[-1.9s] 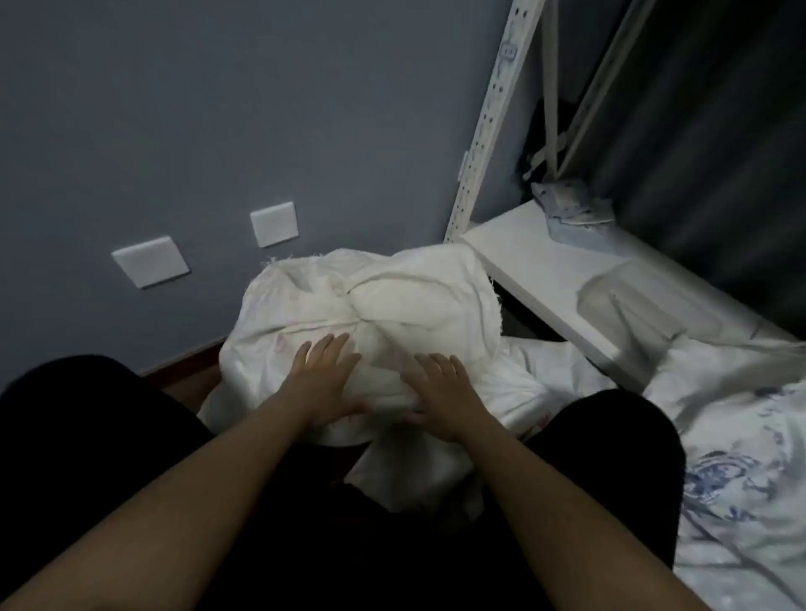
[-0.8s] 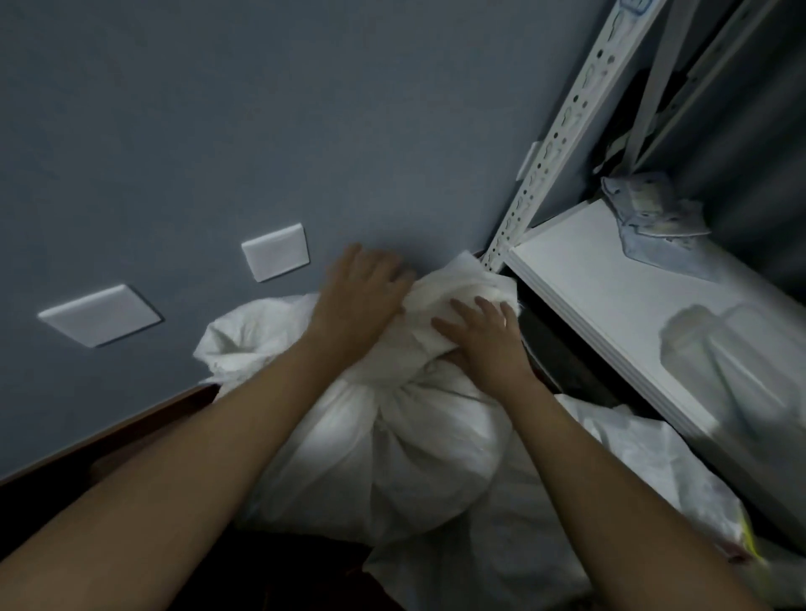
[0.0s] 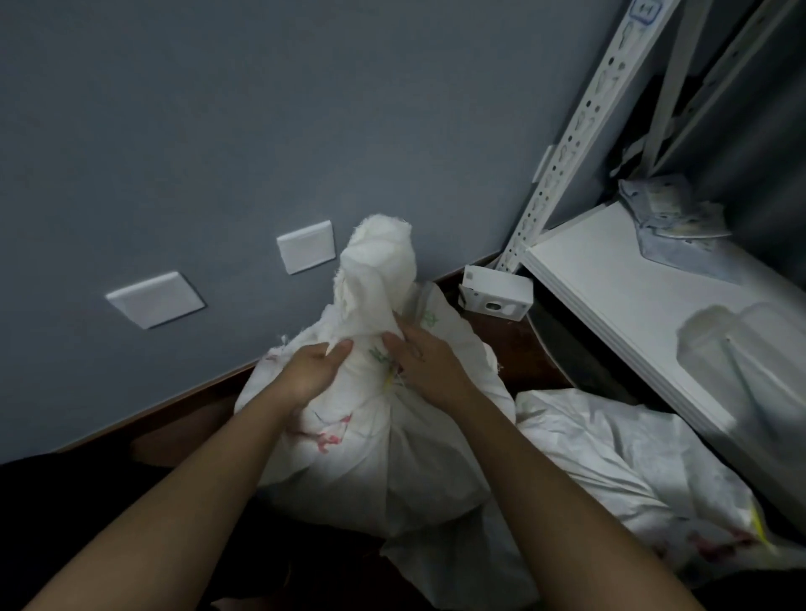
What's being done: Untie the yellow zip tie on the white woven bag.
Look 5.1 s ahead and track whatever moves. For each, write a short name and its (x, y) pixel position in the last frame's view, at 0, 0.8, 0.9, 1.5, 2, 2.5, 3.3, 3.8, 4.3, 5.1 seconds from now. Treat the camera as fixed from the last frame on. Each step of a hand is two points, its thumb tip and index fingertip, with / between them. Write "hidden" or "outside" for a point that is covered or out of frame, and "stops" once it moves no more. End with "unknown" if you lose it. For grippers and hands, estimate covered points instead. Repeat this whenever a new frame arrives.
white woven bag: (378, 403) (363, 392) (366, 389) (364, 407) (359, 406) (367, 399) (370, 405) (376, 404) stops
yellow zip tie: (389, 374) (389, 374) (389, 374) (395, 380) (404, 381) (412, 375) (416, 388) (421, 387) (422, 387) (414, 384)
left hand: (350, 338)/(350, 356) (353, 374)/(370, 342) (384, 400)/(379, 353) (342, 408)/(364, 371) (372, 376)/(363, 376) (394, 400)/(385, 398) (399, 400)/(399, 398) (403, 408)/(402, 404) (405, 408)/(401, 404) (396, 408)/(394, 400)
right hand: (383, 333)/(381, 313) (384, 387)/(386, 341) (387, 393)/(393, 336) (389, 365)/(392, 384) (399, 377)/(413, 394) (397, 371)/(413, 395) (409, 377)/(421, 401) (413, 377)/(424, 400) (414, 386)/(420, 401) (398, 398)/(428, 368)

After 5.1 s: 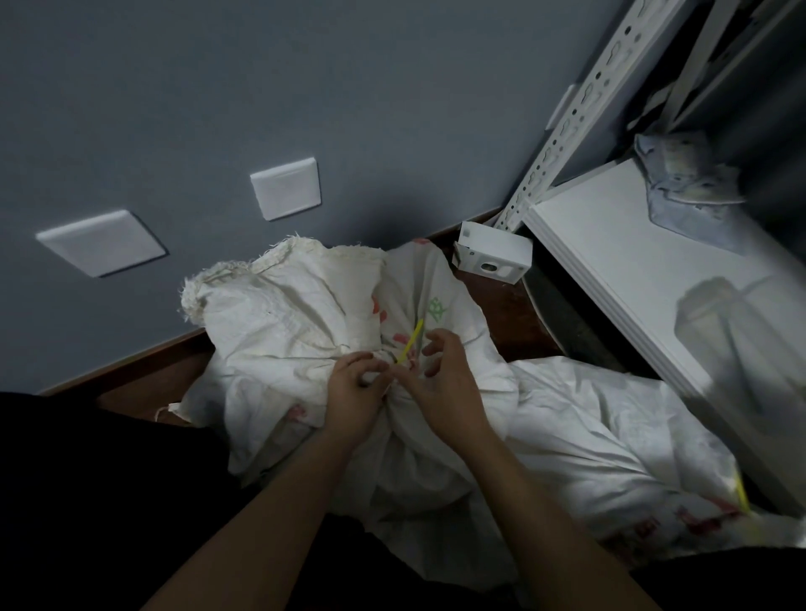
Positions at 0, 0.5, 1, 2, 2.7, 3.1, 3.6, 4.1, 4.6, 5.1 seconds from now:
white woven bag: (365, 374) (358, 366) (359, 371) (361, 382) (353, 377) (346, 382) stops
yellow zip tie: (405, 350) (410, 346) (392, 329) (379, 340) (372, 346) (355, 354) (348, 360) (344, 366) (351, 360) (345, 364)
left hand: (385, 375)/(383, 366) (390, 367)/(389, 347) (396, 342)/(395, 339) (382, 345)/(387, 348) (376, 355)/(378, 356) (354, 362)/(356, 367) (349, 365)/(344, 377) (343, 371)/(344, 381) (350, 367)/(354, 372) (344, 375)/(347, 380)
right hand: (388, 367)/(422, 334) (416, 343)/(417, 354) (414, 341)/(414, 333) (440, 353)/(436, 355) (379, 380)/(386, 371) (372, 376)/(373, 363) (365, 381)/(368, 375) (354, 376)/(360, 364) (361, 372)/(356, 365) (355, 376)/(357, 370)

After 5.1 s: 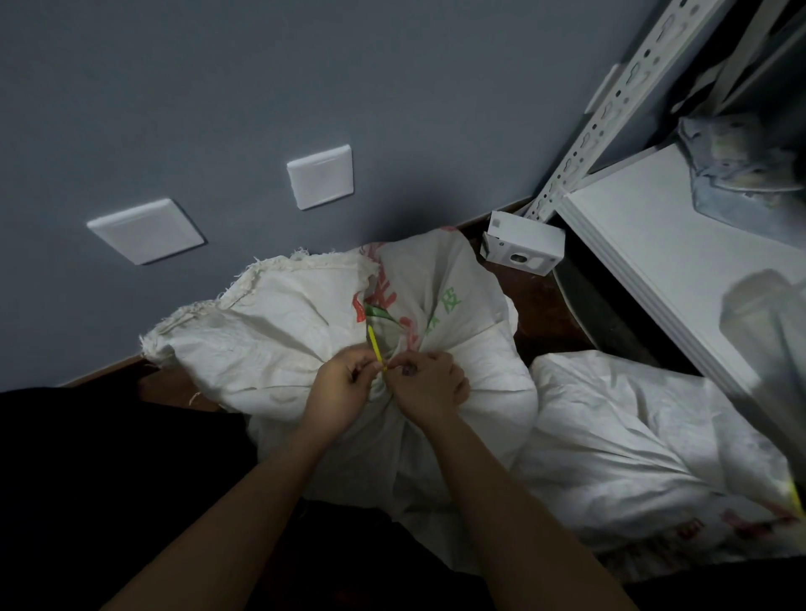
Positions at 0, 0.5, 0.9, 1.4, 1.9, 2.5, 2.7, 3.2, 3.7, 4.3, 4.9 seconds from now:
white woven bag: (375, 375) (372, 376) (372, 376) (373, 377) (376, 373) (366, 386) (366, 389) (371, 393) (374, 397) (376, 401) (701, 365)
yellow zip tie: (378, 354) (374, 377) (376, 376) (376, 378) (380, 365) (386, 363) (388, 367) (396, 372) (400, 379) (411, 379) (661, 385)
left hand: (377, 365)/(380, 370) (375, 383)/(375, 383) (377, 382)/(381, 377) (377, 381)/(375, 384) (378, 364)/(377, 367) (380, 366)/(377, 370) (381, 377)/(380, 371) (391, 382)/(388, 376) (397, 390)/(395, 382) (394, 382)/(406, 362) (533, 318)/(539, 306)
right hand: (388, 367)/(389, 360) (383, 376)/(389, 367) (385, 372)/(388, 365) (382, 372)/(388, 368) (393, 371)/(393, 367) (395, 366)/(395, 363) (394, 365)/(397, 364) (395, 372)/(399, 372) (398, 377)/(401, 374) (409, 386)/(412, 380) (714, 374)/(712, 363)

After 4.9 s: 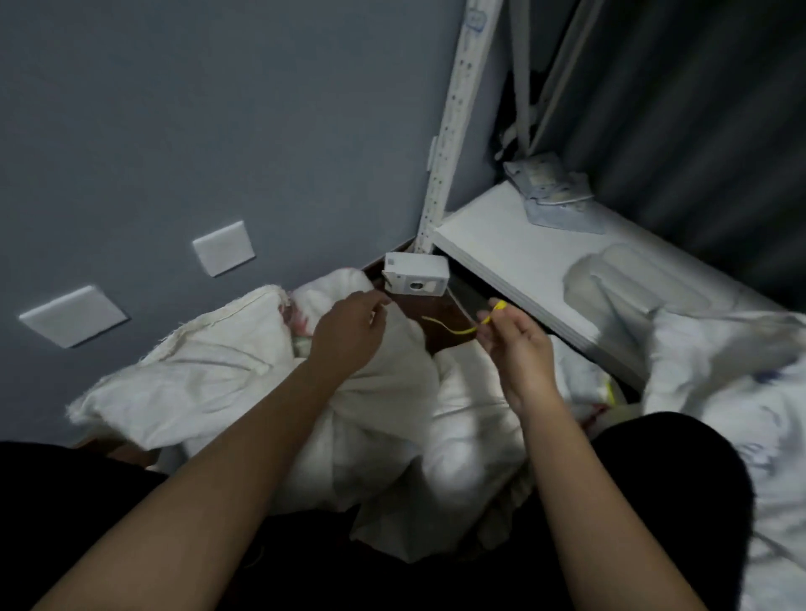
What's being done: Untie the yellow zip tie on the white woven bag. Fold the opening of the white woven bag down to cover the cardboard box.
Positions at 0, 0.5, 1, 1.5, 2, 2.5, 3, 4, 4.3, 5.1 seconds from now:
white woven bag: (302, 397) (302, 397) (302, 397) (298, 406) (307, 378) (297, 381) (316, 368) (304, 395) (313, 368) (352, 338)
yellow zip tie: (469, 329) (681, 244) hidden hidden hidden hidden hidden hidden hidden hidden
left hand: (381, 307)/(387, 299) (595, 232)/(601, 232) (527, 242)/(531, 240) (202, 379)/(187, 365) (258, 382)/(184, 318) (259, 332)/(253, 301) (336, 276)/(319, 275) (334, 188)/(337, 182) (287, 195)/(273, 207) outside
right hand: (494, 312)/(489, 305) (675, 248)/(673, 245) (573, 253)/(573, 241) (282, 405)/(282, 374) (385, 303)/(394, 315) (314, 336)/(313, 319) (458, 244)/(477, 194) (359, 229)/(340, 189) (492, 173)/(468, 174) (514, 87)/(498, 94)

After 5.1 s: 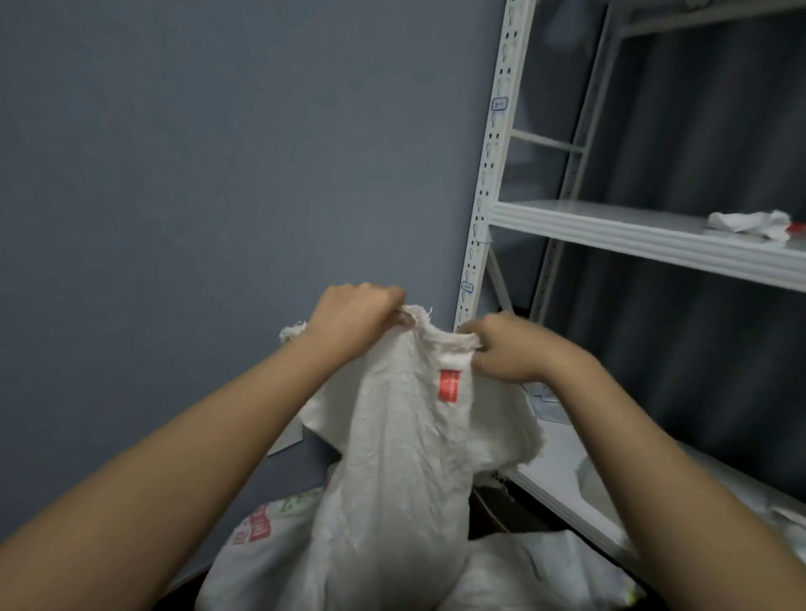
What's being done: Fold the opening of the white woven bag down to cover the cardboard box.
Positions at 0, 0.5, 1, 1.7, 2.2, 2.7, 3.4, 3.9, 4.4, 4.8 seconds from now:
white woven bag: (384, 479) (409, 470) (409, 463) (395, 482) (374, 497) (356, 494) (345, 513) (346, 561) (342, 586) (337, 582)
left hand: (412, 308)/(392, 298) (434, 330)/(400, 324) (386, 297)/(356, 292) (430, 341)/(411, 341) (417, 386)/(405, 366) (401, 349)/(386, 341) (339, 357)/(314, 364) (384, 455)/(350, 458) (336, 433)/(343, 454) (351, 472)/(344, 490)
right hand: (468, 352)/(461, 355) (472, 310)/(475, 325) (464, 319)/(465, 335) (446, 347)/(437, 324) (443, 370)/(445, 376) (431, 363)/(412, 342) (415, 397)/(420, 397) (413, 431)/(368, 405) (370, 460)/(380, 457) (371, 460)/(383, 435)

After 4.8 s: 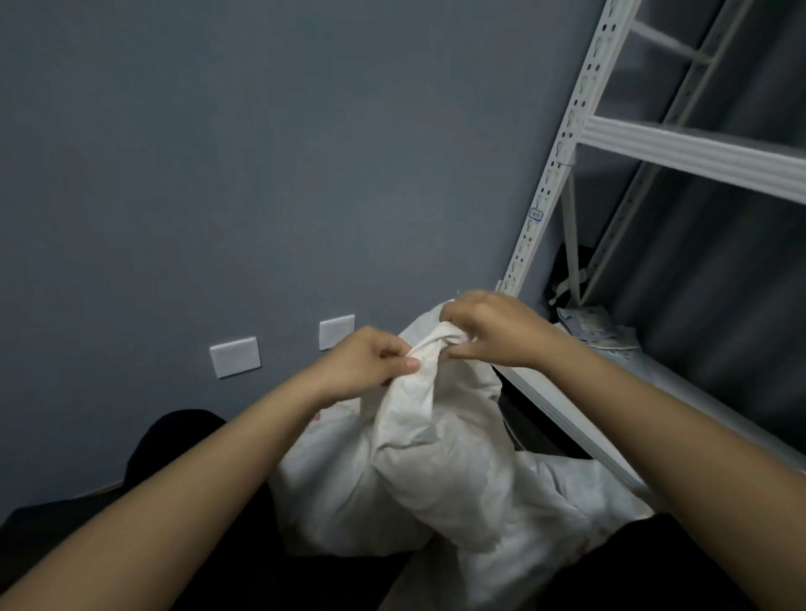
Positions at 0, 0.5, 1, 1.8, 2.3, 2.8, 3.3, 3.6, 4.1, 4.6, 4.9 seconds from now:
white woven bag: (397, 447) (387, 454) (392, 475) (385, 450) (391, 463) (380, 447) (380, 463) (375, 475) (376, 474) (367, 467) (365, 461)
left hand: (417, 361)/(408, 376) (401, 367)/(370, 371) (411, 355)/(403, 377) (381, 350)/(354, 348) (388, 359)/(380, 368) (384, 327)/(354, 316) (385, 315)/(357, 351) (408, 326)/(374, 362) (396, 329)/(360, 337) (383, 318)/(360, 332) (385, 309)/(363, 334)
right hand: (436, 354)/(448, 334) (451, 367)/(459, 362) (421, 395)/(424, 383) (421, 337)/(437, 345) (448, 360)/(457, 349) (425, 343)/(453, 331) (394, 374)/(411, 356) (391, 386)/(405, 373) (411, 349)/(415, 369) (421, 351)/(429, 369) (429, 349)/(440, 362)

